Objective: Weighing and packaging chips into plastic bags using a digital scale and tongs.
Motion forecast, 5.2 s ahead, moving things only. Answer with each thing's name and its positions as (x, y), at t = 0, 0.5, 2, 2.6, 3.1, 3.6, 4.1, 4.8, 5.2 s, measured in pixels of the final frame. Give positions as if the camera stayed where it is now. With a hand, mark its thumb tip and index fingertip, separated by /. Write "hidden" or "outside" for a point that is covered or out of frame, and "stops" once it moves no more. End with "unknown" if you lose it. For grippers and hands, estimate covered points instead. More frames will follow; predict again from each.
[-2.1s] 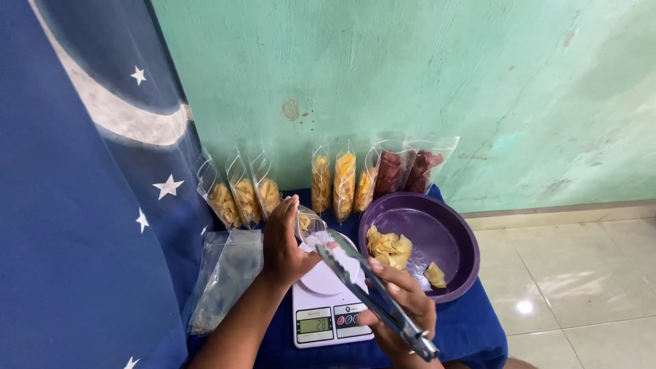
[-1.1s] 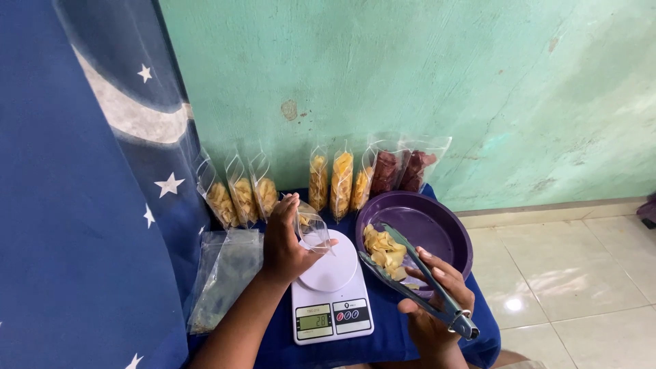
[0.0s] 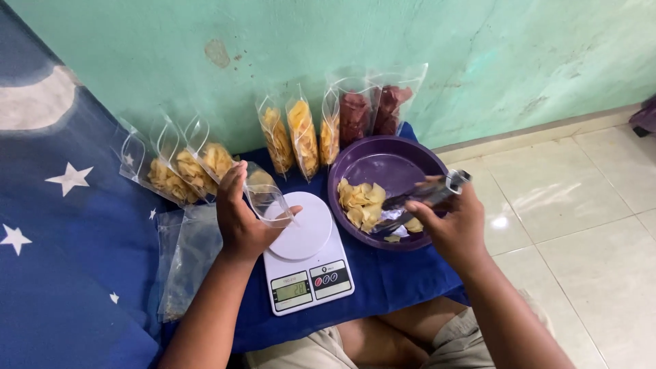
metal tongs with green grips: (422, 198) (442, 197) (438, 200) (435, 201) (417, 247) (332, 259) (331, 261) (437, 208) (436, 206)
pale yellow chip: hidden hidden hidden hidden (322, 211) (259, 199) hidden hidden hidden
right hand: (403, 206)/(430, 182) (424, 183)/(464, 193) (436, 185)/(455, 189) (421, 194)/(446, 193) (404, 259)/(443, 235) (316, 281)/(355, 259) (316, 289)/(352, 256) (414, 207)/(451, 193) (426, 199)/(449, 188)

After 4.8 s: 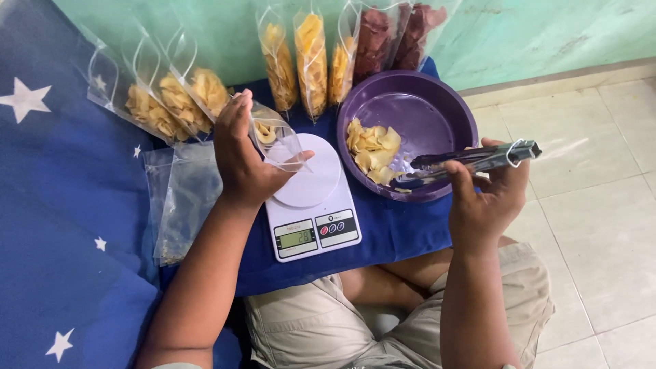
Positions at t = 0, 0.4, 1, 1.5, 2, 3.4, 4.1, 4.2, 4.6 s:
metal tongs with green grips: (472, 162) (467, 159) (459, 160) (474, 170) (367, 189) (406, 183) stops
clear zip bag partly filled with chips: (275, 140) (276, 139) (280, 138) (280, 139) (275, 138) (281, 140) (288, 138) (288, 139) (283, 140)
pale yellow chip: hidden hidden hidden (385, 156) (271, 150) hidden hidden hidden hidden
left hand: (317, 153)/(250, 101) (318, 155)/(251, 101) (321, 154)/(256, 101) (319, 144)/(255, 102) (312, 145)/(247, 104) (320, 154)/(255, 102) (329, 152)/(266, 98) (327, 152)/(265, 99) (322, 151)/(256, 101)
right hand: (445, 160)/(489, 146) (458, 152)/(484, 140) (447, 158)/(470, 144) (459, 188)/(500, 154) (349, 229)/(394, 181) (383, 203)/(422, 186) (388, 201)/(427, 184) (387, 201)/(426, 184) (382, 199)/(421, 183)

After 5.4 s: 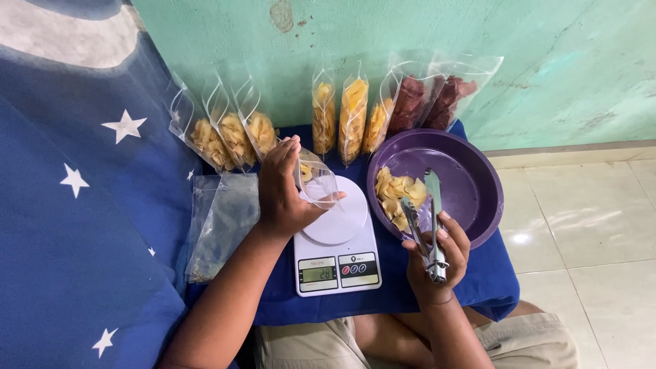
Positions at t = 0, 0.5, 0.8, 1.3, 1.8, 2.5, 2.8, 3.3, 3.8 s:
metal tongs with green grips: (427, 228) (435, 229) (437, 224) (444, 216) (425, 204) (430, 204) (436, 206) (429, 223) (452, 236)
right hand: (404, 242)/(442, 235) (416, 249)/(452, 239) (422, 245)/(457, 238) (414, 232)/(458, 229) (415, 225)/(443, 209) (414, 225)/(438, 213) (413, 227)/(447, 215) (407, 230)/(443, 223) (437, 239)/(459, 232)

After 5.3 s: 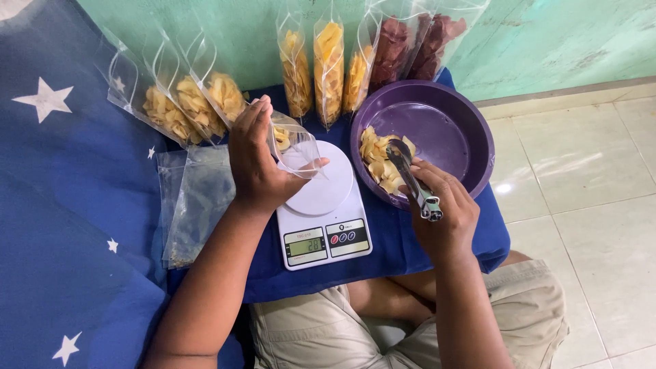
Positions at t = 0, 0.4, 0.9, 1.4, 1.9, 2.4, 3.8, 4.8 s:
metal tongs with green grips: (412, 179) (409, 176) (419, 174) (450, 217) (402, 219) (459, 177) (422, 173) (452, 187)
right hand: (400, 183)/(414, 173) (397, 179)/(402, 172) (411, 172)/(415, 168) (426, 225)/(467, 207) (379, 252)/(428, 208) (432, 195)/(490, 167) (405, 172)/(439, 171) (439, 189)/(483, 185)

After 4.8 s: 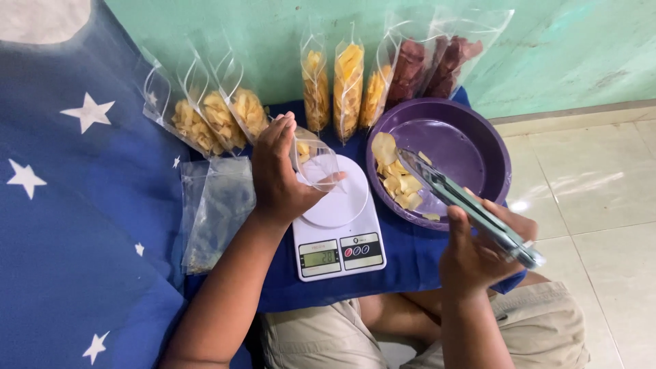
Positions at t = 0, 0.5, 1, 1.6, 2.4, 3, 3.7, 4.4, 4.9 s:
metal tongs with green grips: (466, 207) (421, 255) (429, 239) (435, 195) (412, 198) (412, 200) (427, 193) (428, 196) (422, 254)
pale yellow chip: (383, 148) (323, 170) hidden hidden hidden hidden hidden hidden hidden
right hand: (453, 208)/(497, 206) (406, 270)/(457, 261) (405, 271)/(469, 257) (416, 206)/(463, 190) (393, 200)/(430, 205) (394, 196)/(425, 205) (413, 188)/(441, 199) (417, 190)/(440, 204) (410, 266)/(457, 275)

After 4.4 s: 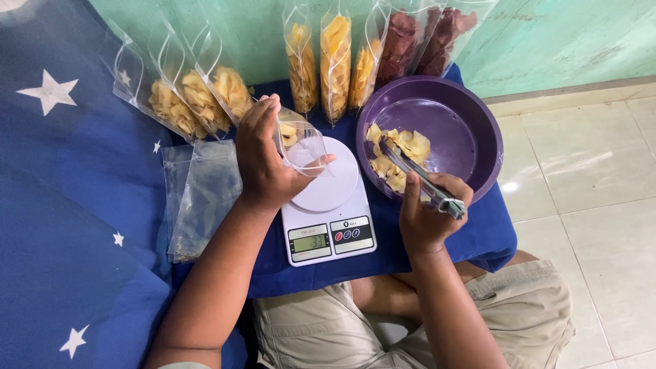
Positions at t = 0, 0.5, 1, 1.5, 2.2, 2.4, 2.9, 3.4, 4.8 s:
metal tongs with green grips: (421, 177) (414, 239) (368, 223) (443, 200) (415, 182) (414, 182) (420, 184) (447, 189) (437, 190)
pale yellow chip: hidden (334, 147) (299, 153) hidden hidden hidden hidden hidden hidden
left hand: (335, 155)/(277, 104) (333, 149)/(273, 104) (321, 146)/(274, 105) (335, 156)/(277, 104) stops
right hand: (409, 171)/(433, 186) (401, 251)/(451, 260) (350, 239)/(391, 234) (423, 215)/(484, 212) (395, 193)/(434, 184) (394, 188)/(430, 179) (406, 186)/(436, 184) (440, 195)/(480, 183) (433, 193)/(458, 181)

